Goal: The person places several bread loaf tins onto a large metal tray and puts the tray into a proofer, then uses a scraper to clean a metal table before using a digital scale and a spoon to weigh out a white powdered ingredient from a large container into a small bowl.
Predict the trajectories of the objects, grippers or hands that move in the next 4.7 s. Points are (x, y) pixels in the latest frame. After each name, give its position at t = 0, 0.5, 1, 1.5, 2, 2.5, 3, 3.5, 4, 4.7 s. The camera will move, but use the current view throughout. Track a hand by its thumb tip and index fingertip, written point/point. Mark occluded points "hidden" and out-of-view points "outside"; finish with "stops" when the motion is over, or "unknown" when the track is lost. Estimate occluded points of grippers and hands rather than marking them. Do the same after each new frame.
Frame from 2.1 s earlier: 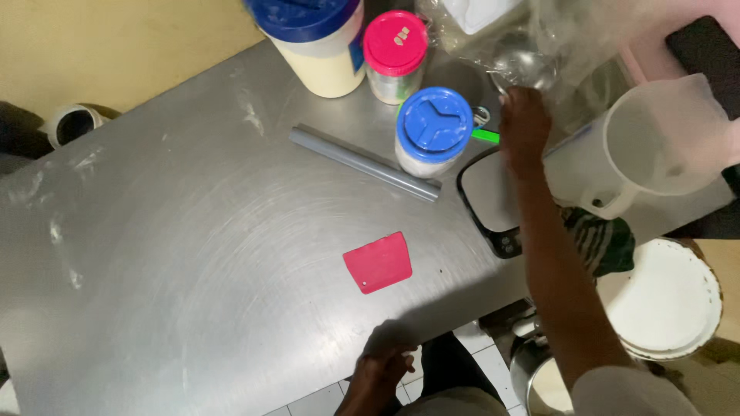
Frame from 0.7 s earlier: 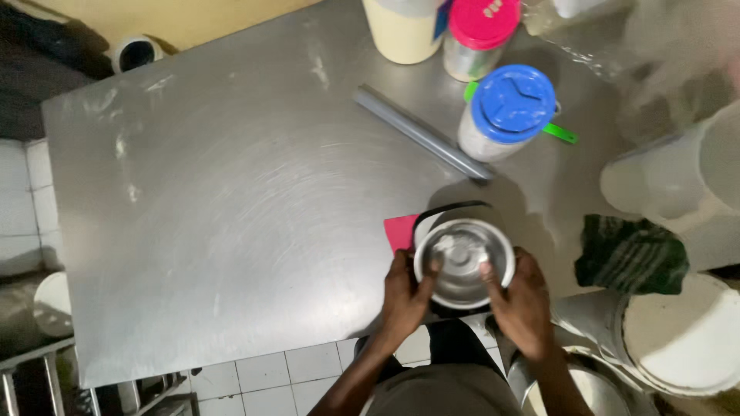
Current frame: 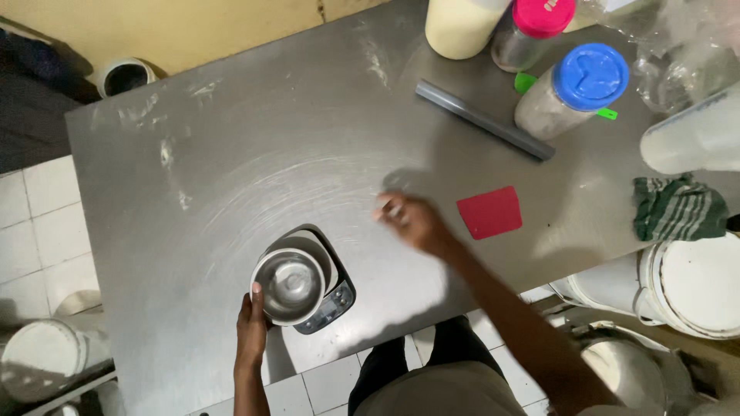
clear jar with a powder bag inside: (553, 104) (551, 105) (472, 246) (464, 338) (493, 312) (445, 255) (429, 262) (435, 245) (413, 190) (413, 190)
round blue lid: (591, 76) (577, 79) (527, 217) (498, 331) (523, 301) (451, 257) (437, 261) (523, 186) (561, 173) (561, 173)
left hand: (256, 291)/(260, 292) (246, 323)/(239, 317) (495, 309)/(413, 248) (434, 323)/(446, 294) (437, 290)/(449, 293) (352, 300)/(363, 312) (483, 321)/(397, 274) (476, 273)/(407, 237) (460, 240)/(384, 214) (455, 328)/(440, 315)
right hand: (379, 223)/(380, 220) (551, 105)/(592, 49) (512, 245)/(501, 186) (517, 390)/(470, 336) (564, 336)/(487, 308) (495, 273)/(438, 266) (448, 305)/(407, 250) (546, 221)/(500, 174) (558, 102)/(556, 73) (522, 65)/outside

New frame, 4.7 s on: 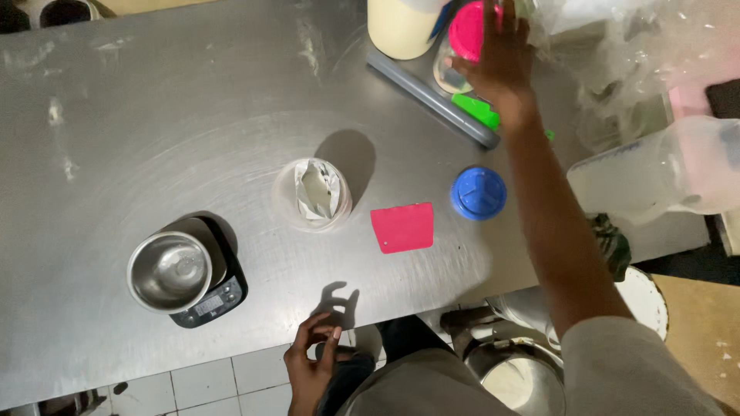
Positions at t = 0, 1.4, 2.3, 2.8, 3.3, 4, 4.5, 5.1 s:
tall translucent powder container: hidden hidden (309, 226) (321, 209) (294, 284) outside outside outside
round green lid: hidden hidden (311, 214) (320, 195) (299, 283) outside outside outside
sliding metal cabinet door: hidden (363, 210) (492, 212) (458, 224) (458, 224) hidden hidden hidden
left hand: (339, 336)/(330, 320) outside (329, 370)/(337, 361) (339, 365)/(346, 361) outside/(318, 412) outside outside (271, 405)/(259, 403)
right hand: (450, 69)/(490, 3) (259, 292)/(244, 264) (364, 265)/(377, 253) (328, 211)/(333, 202) (310, 302)/(316, 280) outside outside outside

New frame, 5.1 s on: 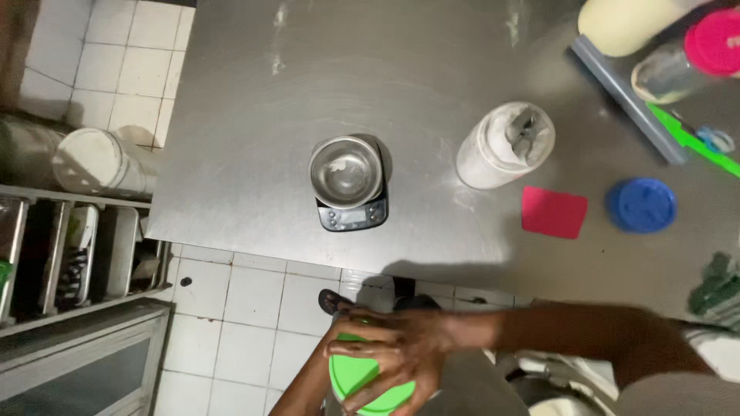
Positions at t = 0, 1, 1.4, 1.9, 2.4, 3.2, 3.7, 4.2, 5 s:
tall translucent powder container: (358, 381) (331, 406) (302, 333) (200, 237) (193, 216) (233, 208) (275, 194) (270, 193) (245, 194)
round green lid: (370, 373) (476, 219) stops
white plastic spoon: hidden hidden hidden (189, 234) hidden hidden (304, 188) (323, 172) (362, 171)
left hand: (347, 338)/(338, 331) outside/(352, 359) (301, 384)/(275, 305) (209, 264)/(156, 209) (209, 240)/(178, 202) (245, 227)/(230, 198) (296, 213)/(270, 173) (298, 205)/(252, 170) (269, 201)/(218, 171)
right hand: outside/(347, 404) (464, 261)/(453, 218) (397, 248)/(387, 234) (211, 254)/(206, 241) (220, 234)/(225, 243) (258, 226)/(265, 229) (327, 195)/(319, 193) (366, 168)/(357, 165) (401, 184)/(386, 174)

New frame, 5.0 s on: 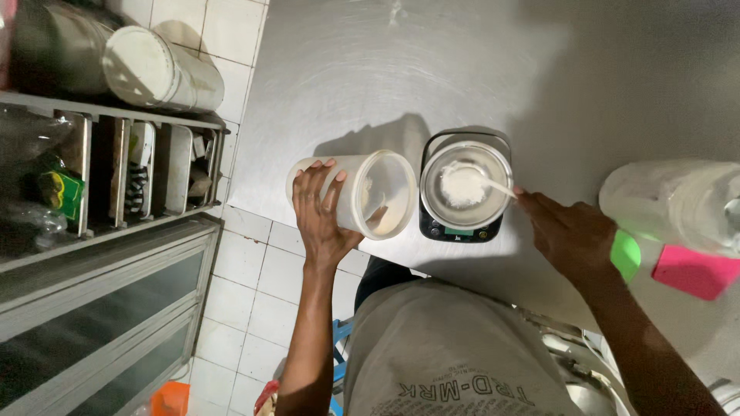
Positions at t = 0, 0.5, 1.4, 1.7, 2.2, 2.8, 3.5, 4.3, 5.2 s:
tall translucent powder container: (353, 193) (372, 193) (389, 196) (367, 186) (362, 181) (366, 184) (373, 188) (391, 193) (431, 300)
round green lid: (613, 254) (613, 254) (613, 254) (613, 254) (613, 254) (613, 254) (613, 254) (613, 254) (585, 271)
white plastic spoon: (488, 183) (426, 196) (430, 199) (431, 200) (485, 186) (497, 185) (467, 188) (433, 197) (420, 282)
left hand: (383, 211)/(341, 182) (402, 214)/(375, 180) (408, 215)/(403, 198) (396, 208)/(358, 176) (390, 200)/(345, 172) (395, 204)/(350, 176) (401, 210)/(367, 181) (412, 212)/(385, 182) (420, 344)/(430, 257)
right hand: (534, 209)/(521, 197) (471, 214)/(451, 203) (430, 217)/(425, 218) (481, 209)/(472, 201) (525, 207)/(518, 197) (534, 203)/(530, 195) (522, 211)/(512, 205) (433, 239)/(430, 197) (550, 297)/(593, 247)

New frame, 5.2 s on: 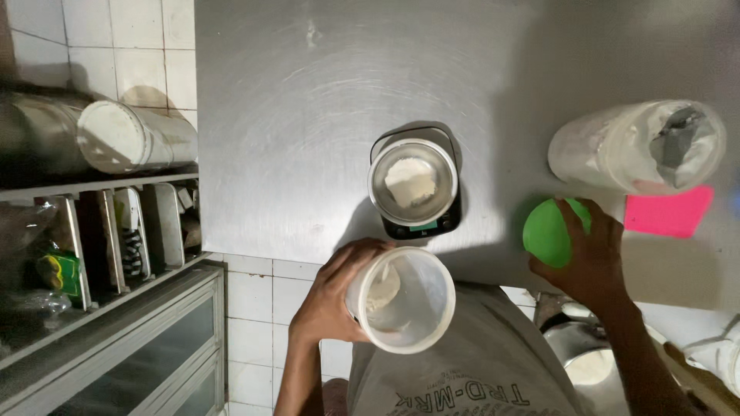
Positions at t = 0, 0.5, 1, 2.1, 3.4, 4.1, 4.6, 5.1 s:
tall translucent powder container: (397, 296) (346, 246) (323, 238) (311, 238) (464, 326) (517, 309) (546, 304) (601, 266)
round green lid: (556, 231) (548, 226) (548, 226) (548, 226) (552, 217) (553, 330) (573, 312) (663, 278)
white plastic spoon: (383, 281) hidden hidden (383, 232) (460, 304) hidden hidden hidden
left hand: (397, 342)/(384, 254) (372, 260)/(371, 239) (358, 251)/(326, 229) (347, 254)/(283, 235) (447, 369)/(463, 278) (506, 347)/(558, 298) (546, 345)/(578, 276) (627, 319)/(645, 250)
right hand: (532, 265)/(559, 206) (400, 243)/(398, 252) (377, 235)/(371, 233) (432, 222)/(422, 221) (526, 248)/(535, 214) (535, 379)/(519, 348) (552, 348)/(559, 304) (618, 296)/(666, 251)

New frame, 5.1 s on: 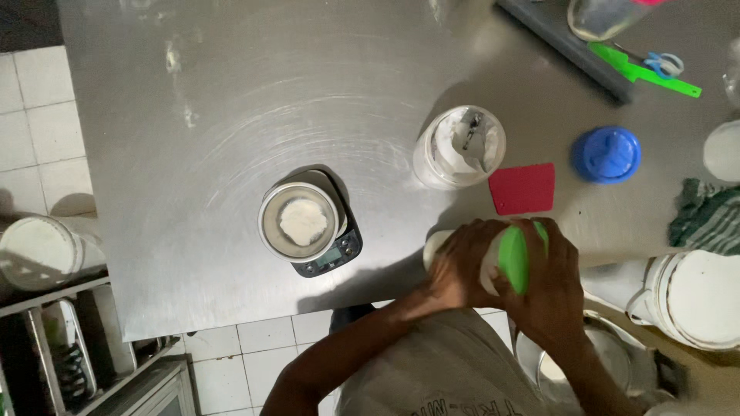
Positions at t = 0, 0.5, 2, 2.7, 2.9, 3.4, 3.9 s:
clear jar with a powder bag inside: (459, 148) (459, 148) (183, 307) (176, 305) (178, 305) (182, 302) (196, 295)
tall translucent powder container: (476, 259) (573, 178) hidden hidden hidden hidden hidden
round green lid: (520, 255) (626, 168) hidden hidden hidden hidden hidden
metal spoon: hidden hidden (218, 291) (187, 305) (201, 302) (201, 288) (215, 282)
left hand: (514, 300)/(505, 235) (454, 218)/(407, 167) (184, 333)/(178, 338) (174, 334)/(166, 350) (178, 333)/(171, 348) (178, 330)/(171, 344) (190, 323)/(183, 341)
right hand: (491, 281)/(514, 232) (590, 182)/(627, 142) (222, 294)/(233, 292) (202, 298)/(196, 304) (220, 301)/(212, 309) (226, 286)/(214, 280) (256, 268)/(246, 260)

